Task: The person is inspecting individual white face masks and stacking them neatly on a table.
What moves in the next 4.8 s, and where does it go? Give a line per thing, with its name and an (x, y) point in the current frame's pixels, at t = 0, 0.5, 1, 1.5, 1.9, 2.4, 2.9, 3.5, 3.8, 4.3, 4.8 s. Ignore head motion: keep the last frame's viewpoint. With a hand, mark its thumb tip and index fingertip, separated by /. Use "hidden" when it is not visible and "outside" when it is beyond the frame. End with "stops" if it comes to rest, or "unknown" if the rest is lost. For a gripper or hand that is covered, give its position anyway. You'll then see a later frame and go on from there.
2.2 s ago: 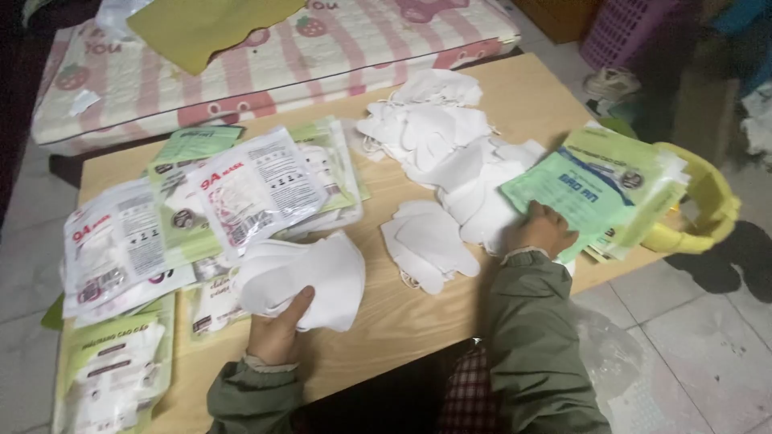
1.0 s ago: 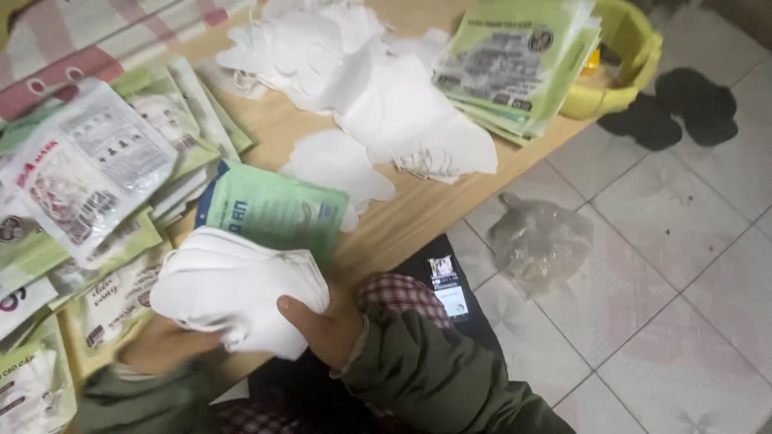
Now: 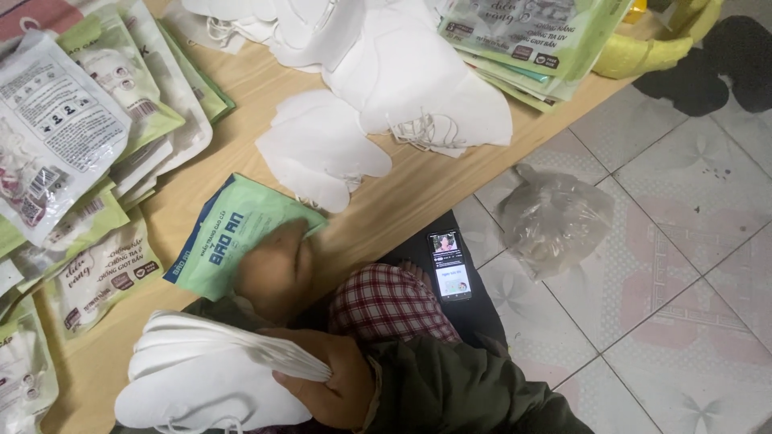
green Bao An 9A mask pouch: (241, 239) (226, 235) (223, 258) (222, 268) (220, 262) (210, 265) (195, 258) (198, 257) (207, 239) (158, 255) (122, 278)
stack of white face masks: (220, 374) (231, 408) (253, 431) (255, 423) (255, 418) (261, 414) (269, 432) (292, 343) (300, 339) (312, 246) (254, 249)
left hand: (302, 246)/(301, 223) (284, 251)/(283, 234) (188, 251)/(199, 251) (175, 261)/(147, 264) (245, 239)/(215, 217) (311, 242)/(263, 194) (257, 241)/(256, 224) (261, 254)/(267, 233) (187, 245)/(198, 225) (182, 250)/(191, 228) (200, 252)/(201, 220)
right hand: (279, 376)/(261, 345) (296, 395)/(263, 366) (319, 423)/(263, 406) (304, 412)/(265, 406) (291, 417)/(260, 397) (291, 418)/(259, 398) (325, 416)/(276, 409) (282, 311)/(281, 301) (287, 304)/(290, 290) (315, 215)/(299, 198) (239, 244)/(243, 206)

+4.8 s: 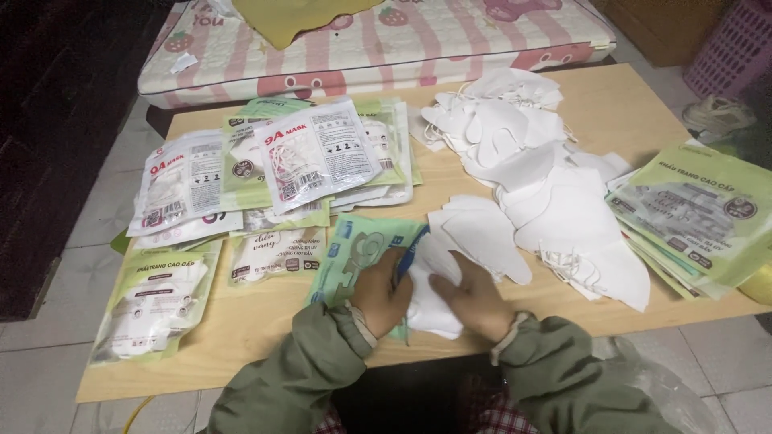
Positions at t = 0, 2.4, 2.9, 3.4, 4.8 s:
green Bao An 9A mask pouch: (365, 265) (296, 121) stops
white face mask: hidden (467, 235) (467, 235) (467, 235) (383, 277)
right hand: (434, 279)/(435, 255) (395, 392)/(396, 365) (407, 366)/(402, 335) (408, 358)/(416, 349) (445, 241)/(447, 230)

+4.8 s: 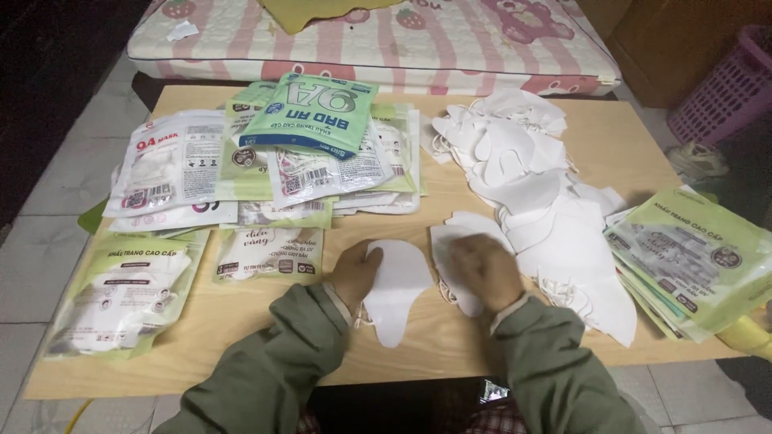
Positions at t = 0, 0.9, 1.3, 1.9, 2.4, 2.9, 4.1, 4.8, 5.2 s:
white face mask: (461, 257) (439, 273) (412, 280) (397, 269) (391, 269) hidden hidden hidden hidden
white face mask: hidden hidden (483, 245) (475, 253) (431, 252) (404, 267) hidden hidden hidden
white face mask: hidden hidden hidden hidden (475, 244) (475, 244) (422, 255) (398, 278) (399, 281)
left hand: (384, 248)/(386, 242) (380, 244)/(385, 239) (389, 248)/(395, 245) (370, 241)/(379, 238) (370, 240)/(377, 237) (384, 250)/(390, 244) (373, 248)/(376, 243) (381, 258)/(369, 224) (382, 260)/(392, 247)
right hand: (456, 256)/(456, 244) (457, 252)/(456, 244) (430, 265)/(429, 260) (473, 265)/(479, 253) (434, 279)/(435, 264) (400, 297)/(401, 284) (449, 279)/(438, 274) (454, 275)/(463, 258) (478, 283)/(477, 268)

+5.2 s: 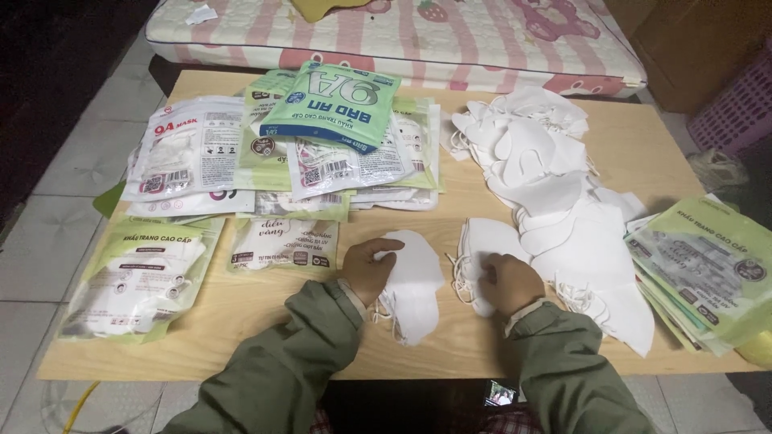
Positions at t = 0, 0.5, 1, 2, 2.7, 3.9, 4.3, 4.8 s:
white face mask: (489, 253) (448, 250) (412, 283) (409, 285) (405, 285) hidden hidden hidden
white face mask: hidden (491, 244) (491, 244) (488, 258) (504, 245) (410, 285) (406, 285) (403, 284)
white face mask: hidden hidden hidden hidden hidden (484, 259) (487, 255) (457, 261)
left hand: (391, 257)/(401, 244) (400, 237)/(399, 242) (389, 251)/(390, 239) (388, 257)/(400, 246) (388, 254)/(398, 246) (392, 246)/(391, 246) stops
right hand: (487, 283)/(486, 268) (466, 280)/(459, 271) (467, 270)/(463, 258) (493, 262)/(518, 230) (518, 246)/(534, 233) (495, 258)/(517, 233) (512, 250)/(517, 243) (480, 251)/(483, 238)

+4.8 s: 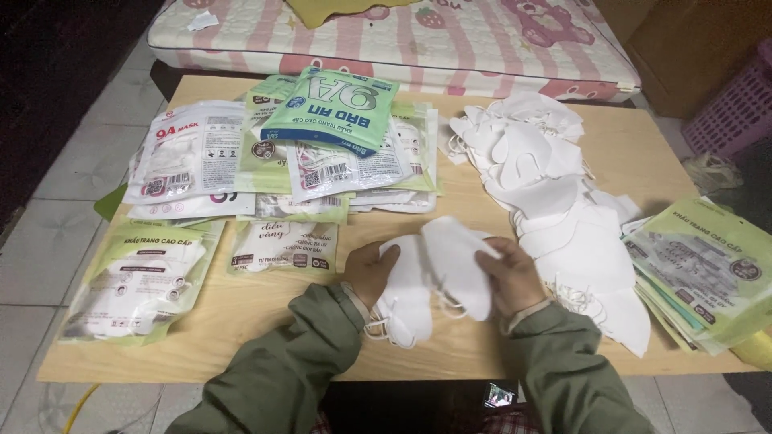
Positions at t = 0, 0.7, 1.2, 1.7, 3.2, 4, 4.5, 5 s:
white face mask: (457, 264) (412, 283) (408, 286) (390, 278) hidden hidden hidden hidden
white face mask: hidden (477, 264) (479, 272) (439, 275) (403, 292) hidden hidden hidden
white face mask: hidden hidden hidden (600, 254) (524, 268) (429, 298) (418, 292) (416, 292)
white face mask: hidden hidden hidden hidden hidden (530, 259) (505, 259) (498, 260)
left hand: (396, 247)/(395, 244) (401, 252)/(398, 248) (397, 252)/(392, 245) (394, 254)/(387, 247) (398, 260)/(379, 245) (411, 257)/(404, 244) (396, 258)/(410, 251) (394, 259)/(407, 252)
right hand: (480, 254)/(483, 241) (443, 253)/(452, 236) (490, 264)/(501, 246) (450, 263)/(462, 232) (557, 251)/(551, 240) (444, 262)/(437, 256) (522, 257)/(544, 237) (533, 251)/(541, 236)

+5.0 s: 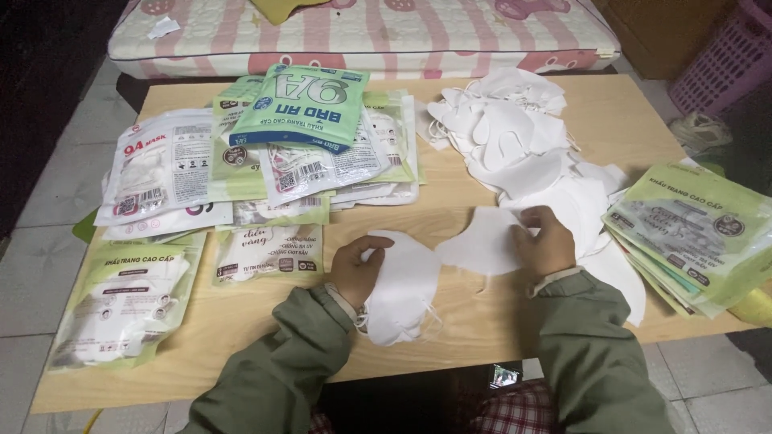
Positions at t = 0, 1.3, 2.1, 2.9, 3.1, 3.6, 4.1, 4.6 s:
white face mask: (484, 244) (389, 285) hidden hidden hidden hidden hidden hidden
white face mask: (561, 211) (430, 274) (402, 289) (406, 287) (409, 290) (401, 284) (388, 285) hidden
white face mask: hidden (544, 221) (544, 221) (544, 221) (544, 221) (527, 226) (459, 261) (401, 290)
left hand: (379, 253)/(390, 245) (380, 244)/(380, 227) (382, 241)/(387, 240) (397, 258)/(364, 212) (397, 266)/(406, 254) (388, 264)/(400, 251) (382, 239)/(385, 240) (389, 251)/(391, 252)
right hand: (518, 231)/(524, 216) (454, 253)/(435, 245) (418, 251)/(423, 246) (414, 249)/(415, 230) (480, 217)/(482, 204) (548, 232)/(570, 219) (483, 239)/(483, 231) (465, 236)/(462, 224)

